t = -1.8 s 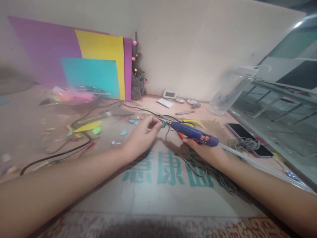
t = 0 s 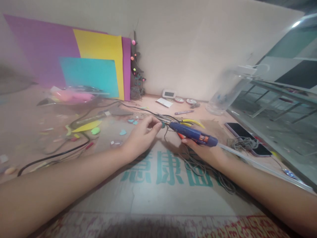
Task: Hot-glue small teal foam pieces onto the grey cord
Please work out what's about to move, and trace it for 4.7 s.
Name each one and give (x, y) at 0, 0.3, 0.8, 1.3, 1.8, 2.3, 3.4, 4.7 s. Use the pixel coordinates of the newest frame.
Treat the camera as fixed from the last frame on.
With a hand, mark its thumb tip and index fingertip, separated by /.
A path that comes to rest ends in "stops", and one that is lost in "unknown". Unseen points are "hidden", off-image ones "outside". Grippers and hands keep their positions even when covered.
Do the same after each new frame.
blue hot glue gun: (193, 134) (193, 134) (193, 133) (194, 132) (194, 132) (194, 132) hidden (174, 98)

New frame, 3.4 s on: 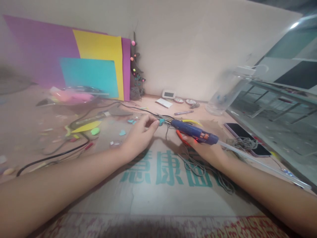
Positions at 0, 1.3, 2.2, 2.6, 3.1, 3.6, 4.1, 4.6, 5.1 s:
small teal foam piece: (161, 122) (162, 123) (164, 125) (166, 127) (164, 126) (167, 128) (168, 129) (167, 129) (164, 123)
left hand: (157, 122)/(156, 126) (159, 122)/(157, 127) (160, 124)/(159, 128) (163, 126)/(161, 130) (161, 125)/(159, 130) (164, 127)/(161, 132) (165, 129)/(161, 133) (164, 129)/(162, 134) (163, 124)/(160, 129)

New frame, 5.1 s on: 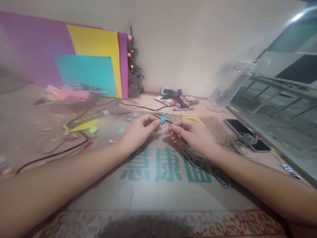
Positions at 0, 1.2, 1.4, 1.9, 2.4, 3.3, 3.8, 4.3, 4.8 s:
small teal foam piece: (163, 120) (165, 127) (169, 127) (166, 135) (167, 134) (165, 128) stops
left hand: (162, 121)/(159, 126) (167, 133)/(161, 134) (161, 130)/(162, 124) (164, 130)/(167, 132) (163, 131)/(168, 129) (163, 132)/(160, 135) stops
right hand: (170, 127)/(171, 131) (168, 128)/(170, 129) (171, 127)/(174, 130) (168, 135)/(171, 136) (170, 133)/(173, 134) (190, 113)/(182, 115) (176, 124)/(181, 121) (177, 128)/(179, 120) (180, 131)/(184, 127)

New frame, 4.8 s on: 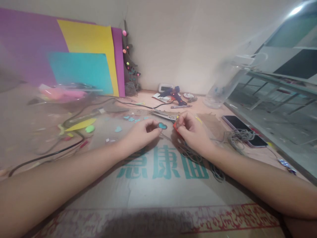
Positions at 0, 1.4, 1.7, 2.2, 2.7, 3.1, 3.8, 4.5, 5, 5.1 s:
left hand: (161, 130)/(157, 133) (161, 131)/(157, 134) (161, 131)/(158, 134) (162, 133)/(160, 136) (165, 132)/(165, 127) (162, 128)/(162, 131) (165, 131)/(165, 135) (162, 128)/(159, 133) stops
right hand: (177, 128)/(181, 125) (172, 123)/(175, 125) (175, 128)/(173, 126) (165, 131)/(167, 130) (167, 126)/(170, 130) (169, 125)/(171, 126) (167, 126)/(170, 128) (166, 129)/(170, 131) stops

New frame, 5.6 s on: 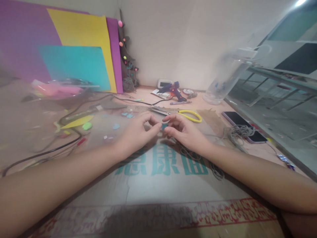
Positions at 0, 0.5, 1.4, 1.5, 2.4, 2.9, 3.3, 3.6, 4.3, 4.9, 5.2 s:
small teal foam piece: (163, 127) (163, 120) (165, 125) (165, 125) (163, 121) (162, 120) (163, 121) (165, 120) (163, 121) (166, 121) (166, 122)
left hand: (159, 125)/(156, 130) (159, 120)/(155, 125) (161, 126)/(158, 130) (162, 126)/(158, 131) (159, 120)/(156, 125) (159, 119)/(155, 124) (160, 120)/(156, 125) (160, 119)/(161, 125) (159, 121)/(157, 127) (162, 122)/(161, 127) (164, 125)/(161, 128)
right hand: (164, 129)/(164, 122) (170, 118)/(167, 122) (166, 123)/(168, 127) (165, 123)/(168, 127) (170, 116)/(169, 121) (162, 132)/(157, 117) (165, 122)/(167, 124) (166, 120)/(170, 124) (164, 126)/(167, 130) (166, 122)/(169, 126) (165, 123)/(168, 127)

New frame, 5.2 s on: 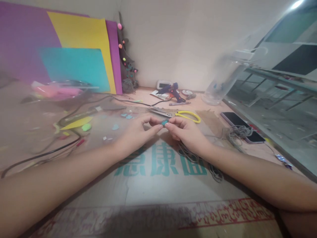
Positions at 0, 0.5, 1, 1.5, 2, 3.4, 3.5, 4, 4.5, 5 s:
left hand: (163, 125)/(160, 128) (161, 126)/(159, 129) (160, 124)/(158, 129) (160, 124)/(158, 130) (158, 125)/(157, 129) (160, 126)/(164, 118) (160, 126)/(164, 121) (161, 127)/(166, 124) (159, 125)/(160, 125) (160, 122)/(157, 129)
right hand: (163, 124)/(167, 128) (162, 126)/(167, 129) (163, 126)/(167, 129) (162, 127)/(165, 130) (166, 123)/(166, 121) (164, 126)/(166, 129) stops

